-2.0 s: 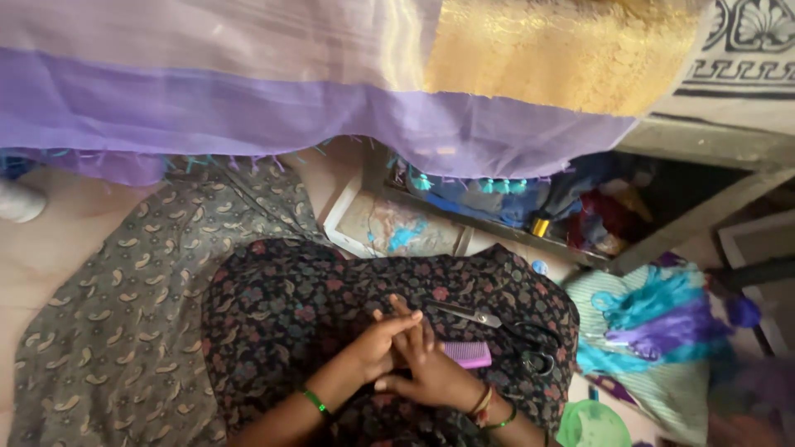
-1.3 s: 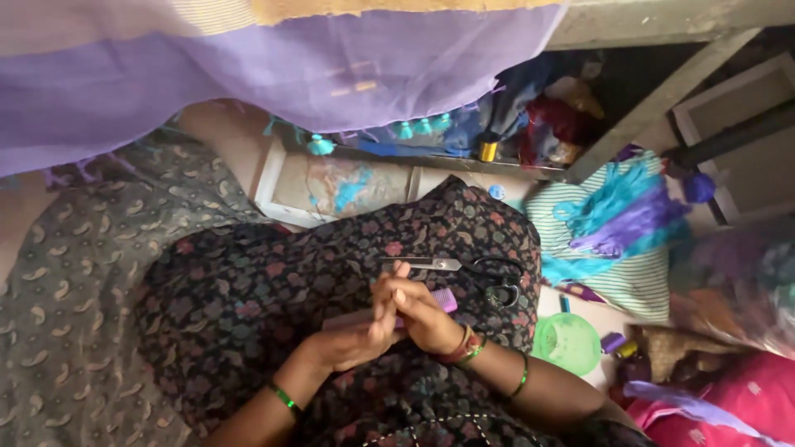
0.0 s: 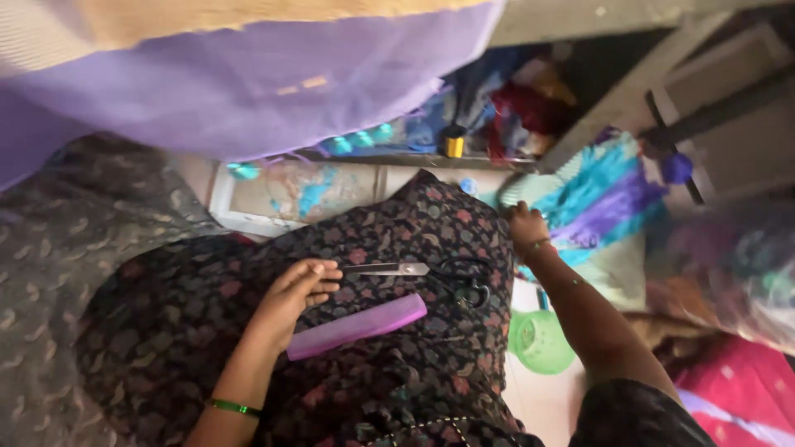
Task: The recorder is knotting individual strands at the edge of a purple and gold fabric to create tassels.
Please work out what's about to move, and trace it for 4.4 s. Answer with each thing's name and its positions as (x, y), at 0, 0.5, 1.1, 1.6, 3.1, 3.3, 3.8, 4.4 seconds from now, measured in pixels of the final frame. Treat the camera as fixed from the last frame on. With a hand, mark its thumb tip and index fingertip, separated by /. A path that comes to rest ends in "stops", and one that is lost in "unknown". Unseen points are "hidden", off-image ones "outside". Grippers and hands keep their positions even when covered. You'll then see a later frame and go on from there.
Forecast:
pink plastic comb: (356, 327) (356, 327) (356, 327) (356, 327) (533, 250) (495, 253) (453, 264) (520, 248)
turquoise thread bundle: hidden (539, 210) (382, 257) (345, 264) (486, 273) (466, 277) (458, 271) (448, 272)
left hand: (314, 267)/(330, 266) (338, 265)/(352, 271) (328, 311)/(316, 314) (335, 245)/(342, 225) (433, 292)/(442, 293) (407, 294)/(414, 298) (388, 298)/(393, 302) (379, 305)/(385, 310)
right hand: (516, 228)/(511, 216) (545, 193)/(539, 187) (510, 146)/(494, 154) (358, 233)/(352, 217) (525, 304)/(532, 298) (519, 294)/(527, 288) (502, 289)/(511, 283) (536, 286)/(544, 280)

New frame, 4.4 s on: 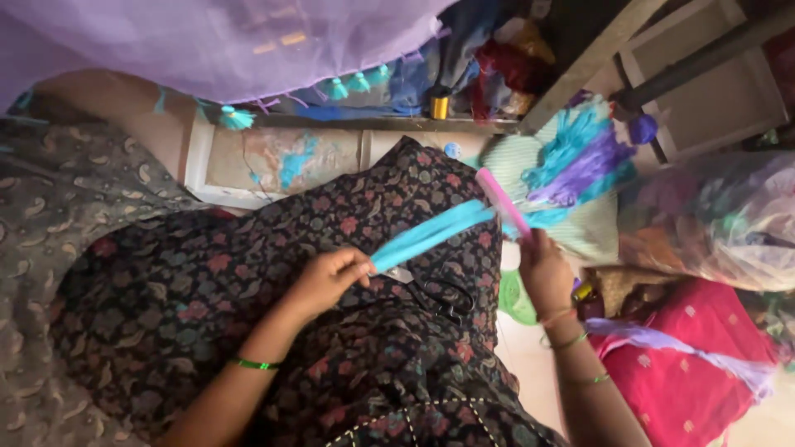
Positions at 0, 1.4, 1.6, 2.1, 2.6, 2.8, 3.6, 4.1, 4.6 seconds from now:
pink plastic comb: (504, 205) (325, 311) stops
turquoise thread bundle: (434, 231) (339, 256) (329, 229) (487, 183) (361, 229) (365, 236) (305, 200) (312, 203) (312, 203)
purple and gold fabric: (211, 43) (211, 43) (211, 43) (211, 43) (158, 19) (168, 19) (178, 27) (181, 29) (186, 29)
left hand: (365, 267)/(370, 272) (334, 254)/(328, 225) (346, 254)/(343, 231) (291, 222)/(264, 177) (273, 166)/(273, 153) (268, 173)/(272, 169) (299, 214)/(299, 210) (303, 216)/(303, 218) (306, 217)/(307, 213)
right hand: (519, 242)/(527, 236) (348, 246)/(332, 233) (351, 210)/(343, 201) (607, 74)/(594, 67) (417, 165)/(418, 152) (356, 203)/(355, 189) (349, 192)/(309, 184) (342, 186)/(313, 181) (341, 184)/(317, 181)

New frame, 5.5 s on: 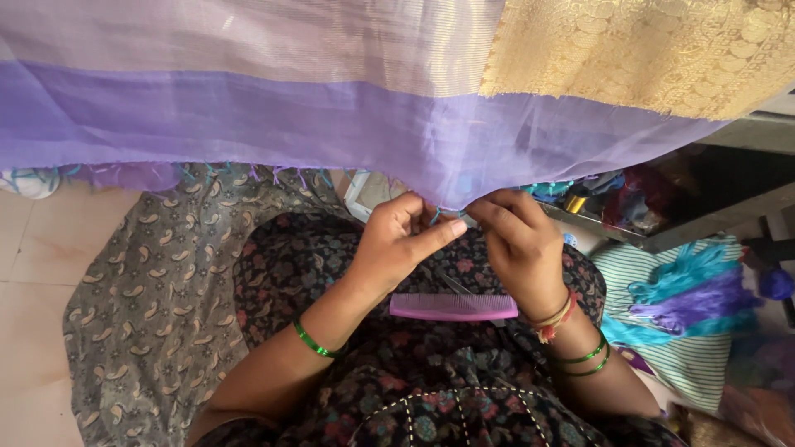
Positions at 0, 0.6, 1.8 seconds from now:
left hand: (458, 228)/(445, 225) (459, 228)/(448, 229) (473, 225)/(486, 217)
right hand: (493, 221)/(474, 204) (474, 224)/(474, 212) (496, 216)/(501, 206)

